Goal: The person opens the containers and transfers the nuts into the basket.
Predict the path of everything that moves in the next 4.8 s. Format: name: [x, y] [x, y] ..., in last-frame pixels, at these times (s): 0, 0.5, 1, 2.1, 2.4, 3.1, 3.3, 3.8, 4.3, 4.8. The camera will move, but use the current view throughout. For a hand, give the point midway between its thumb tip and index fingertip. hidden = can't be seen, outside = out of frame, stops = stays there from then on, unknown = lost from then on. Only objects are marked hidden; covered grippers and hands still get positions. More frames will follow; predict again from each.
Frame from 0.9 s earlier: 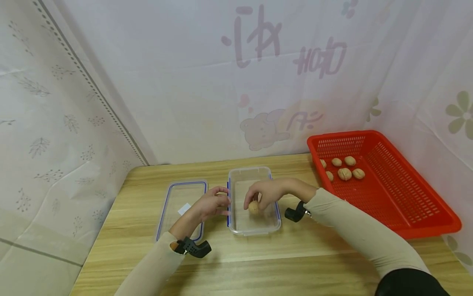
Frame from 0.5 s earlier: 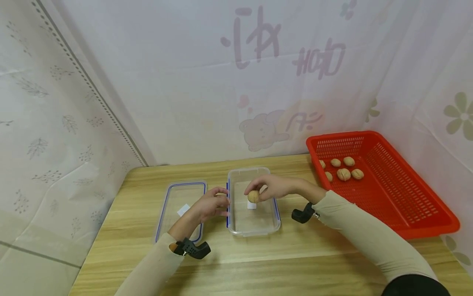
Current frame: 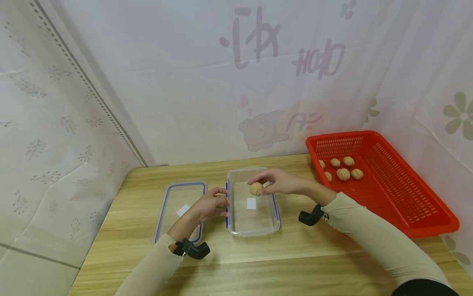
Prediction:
light brown walnut: [256, 189] [268, 182] [286, 173] [324, 168] [332, 168] [340, 176] [338, 182] [335, 189] stops
right hand: [249, 190] [259, 183] [279, 173] [318, 168] [328, 169] [337, 177] [335, 182] [330, 190] stops

